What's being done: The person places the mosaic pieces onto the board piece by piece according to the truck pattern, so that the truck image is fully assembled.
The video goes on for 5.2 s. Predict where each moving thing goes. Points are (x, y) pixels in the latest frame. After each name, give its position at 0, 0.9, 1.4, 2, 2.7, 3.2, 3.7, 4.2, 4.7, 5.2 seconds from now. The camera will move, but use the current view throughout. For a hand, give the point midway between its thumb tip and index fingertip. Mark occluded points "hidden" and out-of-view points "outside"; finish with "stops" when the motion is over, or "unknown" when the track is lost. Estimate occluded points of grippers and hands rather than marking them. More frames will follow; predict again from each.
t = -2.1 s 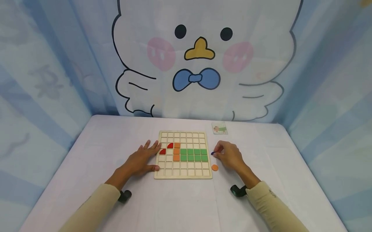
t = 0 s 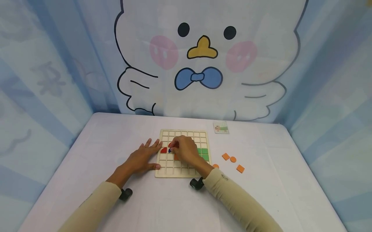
orange square piece: (226, 157) (226, 157) hidden hidden (222, 156) (213, 154) (199, 152) (183, 153) (172, 155) (170, 157)
right hand: (172, 148) (176, 145) (199, 145) (224, 151) (223, 154) (215, 152) (201, 151) (184, 151) (174, 154) (173, 155)

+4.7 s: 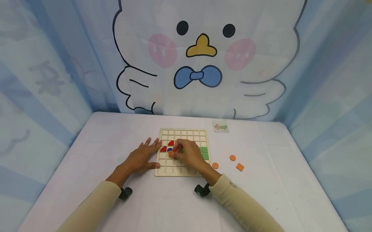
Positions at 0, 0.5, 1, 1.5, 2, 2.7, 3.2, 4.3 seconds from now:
orange square piece: (240, 167) (240, 167) (240, 167) (240, 167) (240, 167) (240, 167) (241, 167) (219, 159)
right hand: (174, 152) (173, 154) (173, 154) (176, 151) (199, 145) (232, 153) (239, 160) (218, 157)

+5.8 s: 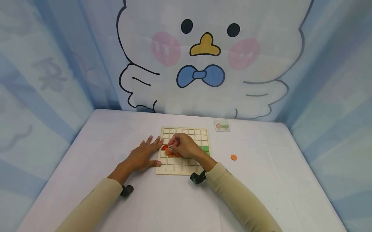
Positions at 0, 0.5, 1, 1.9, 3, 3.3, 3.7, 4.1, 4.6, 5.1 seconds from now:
orange round piece: (217, 165) (217, 165) (217, 165) hidden (216, 165) (216, 164) (202, 162) (185, 161) (172, 159) (171, 160)
right hand: (171, 147) (169, 150) (166, 151) (188, 152) (217, 163) (216, 162) (202, 160) (186, 159) (174, 157) (172, 158)

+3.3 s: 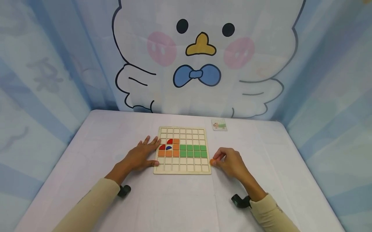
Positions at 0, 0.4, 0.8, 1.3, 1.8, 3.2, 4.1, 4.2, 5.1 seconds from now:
orange round piece: (213, 162) (199, 161) (182, 160) (170, 159) stops
orange round piece: (231, 156) (231, 156) (231, 156) (231, 156) (231, 156) hidden (227, 156) (223, 156) (198, 159)
right hand: (213, 160) (200, 159) (183, 159) (171, 157) (170, 158) (212, 151) (226, 154) (223, 154) (198, 158)

